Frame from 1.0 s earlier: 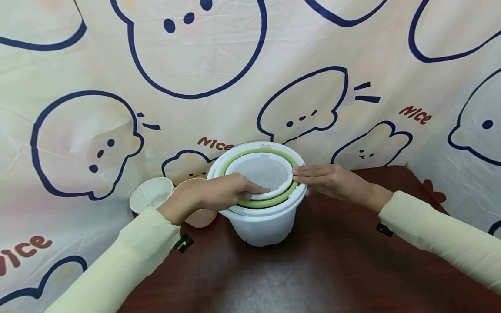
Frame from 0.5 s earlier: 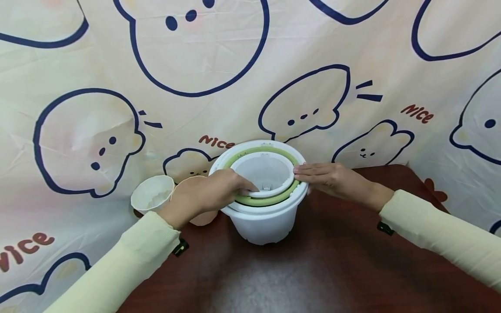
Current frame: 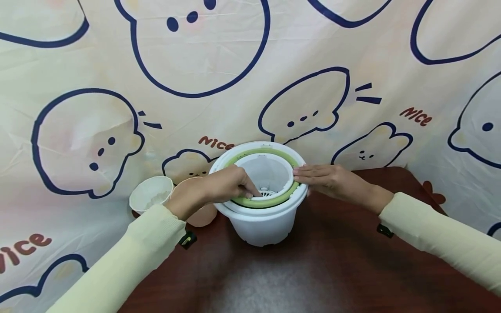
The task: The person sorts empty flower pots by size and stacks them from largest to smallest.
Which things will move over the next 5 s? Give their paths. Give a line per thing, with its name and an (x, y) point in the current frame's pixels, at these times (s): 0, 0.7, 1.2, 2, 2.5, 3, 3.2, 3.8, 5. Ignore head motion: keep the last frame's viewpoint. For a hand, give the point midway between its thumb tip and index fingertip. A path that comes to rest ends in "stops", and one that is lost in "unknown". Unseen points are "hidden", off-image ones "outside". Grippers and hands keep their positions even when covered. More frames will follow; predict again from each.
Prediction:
peach plastic flower pot: (196, 203) (196, 203) (196, 203) (194, 202) (194, 200) (189, 191) (186, 188) (176, 176) (179, 143)
left hand: (251, 198) (240, 187) (184, 191) (187, 217) (182, 214) (182, 207) (177, 205) (168, 194) (168, 161)

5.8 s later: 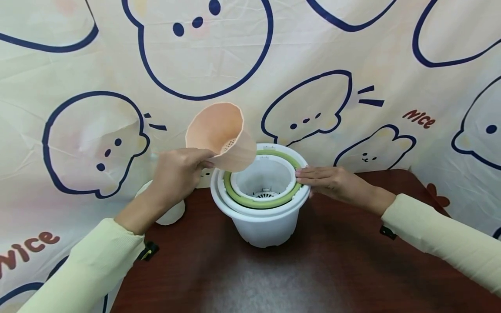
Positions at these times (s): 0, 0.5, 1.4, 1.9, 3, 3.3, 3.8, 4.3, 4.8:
peach plastic flower pot: (221, 137) (238, 141) (263, 169) (265, 175) stops
left hand: (210, 159) (227, 160) (249, 182) (253, 192) (250, 199) (251, 197) (252, 198) (212, 175) (155, 184)

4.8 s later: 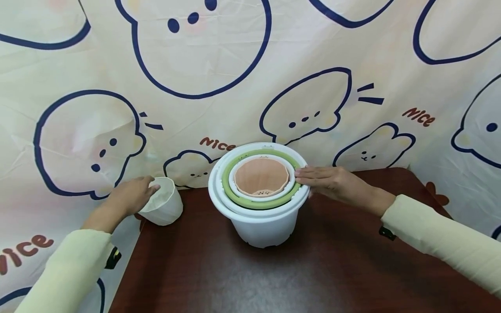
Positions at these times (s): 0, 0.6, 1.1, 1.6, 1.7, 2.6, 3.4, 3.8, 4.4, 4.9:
small white faceted flower pot: (160, 201) (158, 201) (158, 200) (159, 196) (159, 195) (153, 173) (156, 149) (170, 144) (193, 137) (221, 133)
left hand: (152, 184) (156, 212) (156, 213) (153, 208) (153, 204) (146, 180) (151, 158) (161, 155) (181, 152) (206, 149)

